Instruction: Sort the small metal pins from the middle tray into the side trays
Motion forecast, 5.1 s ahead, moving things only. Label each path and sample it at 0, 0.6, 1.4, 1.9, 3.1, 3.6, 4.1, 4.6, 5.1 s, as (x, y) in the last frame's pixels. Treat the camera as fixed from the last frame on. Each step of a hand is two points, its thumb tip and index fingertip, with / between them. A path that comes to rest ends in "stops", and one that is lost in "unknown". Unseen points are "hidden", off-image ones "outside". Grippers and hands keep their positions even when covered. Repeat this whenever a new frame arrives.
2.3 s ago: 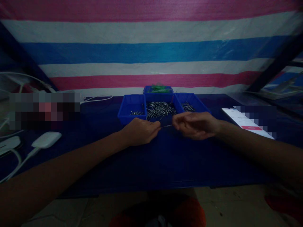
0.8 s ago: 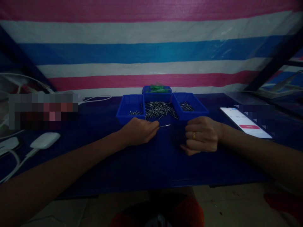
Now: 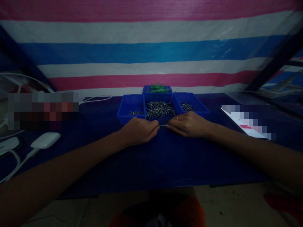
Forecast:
left hand: (158, 129)/(153, 129) (156, 130)/(152, 131) (157, 128)/(156, 127) (156, 131)/(153, 130) (156, 131)/(159, 125) stops
right hand: (170, 129)/(173, 128) (170, 129)/(172, 128) (173, 128)/(174, 127) (178, 108)/(184, 106) (167, 130)/(157, 121) (167, 129)/(160, 121) stops

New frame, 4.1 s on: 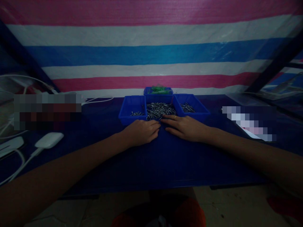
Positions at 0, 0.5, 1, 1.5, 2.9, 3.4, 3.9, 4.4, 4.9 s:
left hand: (158, 132)/(160, 127) (158, 131)/(160, 127) (158, 131)/(160, 127) (158, 131)/(161, 127) (158, 131)/(160, 127) (157, 131)/(159, 128) (157, 130)/(156, 127) stops
right hand: (167, 130)/(160, 121) (167, 129)/(161, 122) (168, 129)/(162, 121) (171, 126)/(163, 122) (172, 124)/(169, 120) (174, 123)/(174, 122) (177, 121)/(174, 121) (171, 130)/(166, 129) (170, 128)/(169, 127)

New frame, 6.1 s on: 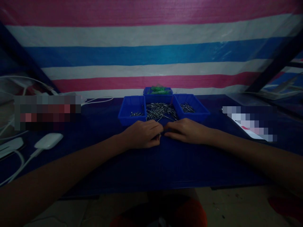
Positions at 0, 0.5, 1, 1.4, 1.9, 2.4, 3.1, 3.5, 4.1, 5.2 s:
small metal pin: (163, 132) (163, 131) (163, 129) (163, 128) (164, 128) (163, 128) (163, 128) (164, 125) (165, 131) (163, 131)
left hand: (158, 136)/(159, 134) (160, 133)/(157, 132) (158, 131)/(154, 132) (157, 130)/(155, 130) (158, 131)/(155, 130) (158, 131)/(156, 130) (158, 131)/(156, 130) (160, 130)/(156, 130) (162, 134)/(162, 129) (161, 134)/(155, 133)
right hand: (167, 136)/(168, 135) (168, 133)/(170, 134) (169, 132)/(173, 132) (171, 131)/(172, 131) (171, 131)/(171, 131) (172, 130)/(170, 130) (171, 131)/(171, 130) (172, 127)/(173, 128) (170, 132)/(171, 132) (168, 134)/(167, 133)

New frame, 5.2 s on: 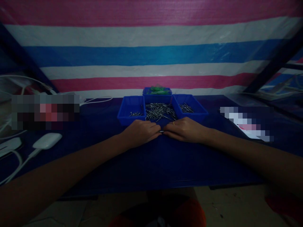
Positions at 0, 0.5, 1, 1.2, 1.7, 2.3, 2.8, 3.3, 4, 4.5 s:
small metal pin: (162, 131) (162, 127) (163, 127) (162, 126) (162, 124) (163, 127) (163, 127) (161, 125) hidden hidden
left hand: (160, 134)/(154, 133) (157, 130)/(153, 131) (156, 128)/(153, 129) (156, 128)/(153, 128) (155, 127)/(153, 127) (156, 129)/(153, 128) (157, 129)/(153, 128) (156, 128)/(152, 127) (155, 126)/(154, 118) (157, 129)/(155, 122)
right hand: (167, 134)/(166, 133) (169, 129)/(170, 129) (170, 129)/(171, 129) (169, 129)/(171, 128) (168, 126)/(171, 127) (169, 129)/(170, 128) (169, 129)/(170, 129) (168, 126)/(170, 126) (170, 122)/(167, 119) (169, 124)/(163, 114)

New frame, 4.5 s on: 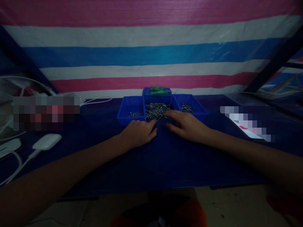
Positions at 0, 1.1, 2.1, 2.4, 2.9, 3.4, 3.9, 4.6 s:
left hand: (157, 129)/(155, 122) (156, 130)/(155, 123) (159, 131)/(158, 127) (161, 133)/(162, 129) (161, 135)/(164, 133) (161, 133)/(155, 131) (158, 132)/(153, 132) (155, 131)/(154, 130)
right hand: (169, 124)/(163, 115) (174, 125)/(165, 121) (166, 130)/(168, 130) (166, 131)/(167, 132) (165, 133)/(166, 132) (167, 135)/(164, 132) (168, 131)/(167, 130) (169, 129)/(169, 128)

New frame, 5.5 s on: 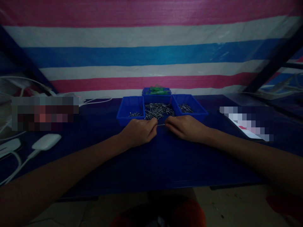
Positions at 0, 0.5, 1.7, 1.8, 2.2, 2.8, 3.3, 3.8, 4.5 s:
left hand: (155, 127)/(153, 127) (156, 128)/(155, 126) (161, 133)/(161, 128) (160, 133)/(161, 129) (159, 136)/(159, 134) (158, 132)/(157, 130) (157, 131)/(153, 132) (155, 131)/(152, 132) (161, 133)/(162, 131)
right hand: (167, 127)/(168, 127) (169, 128)/(169, 126) (166, 131)/(167, 132) (166, 132)/(167, 132) (165, 133)/(166, 132) (166, 131)/(165, 130) (167, 130)/(169, 131) (167, 129)/(169, 130) (166, 131)/(169, 133)

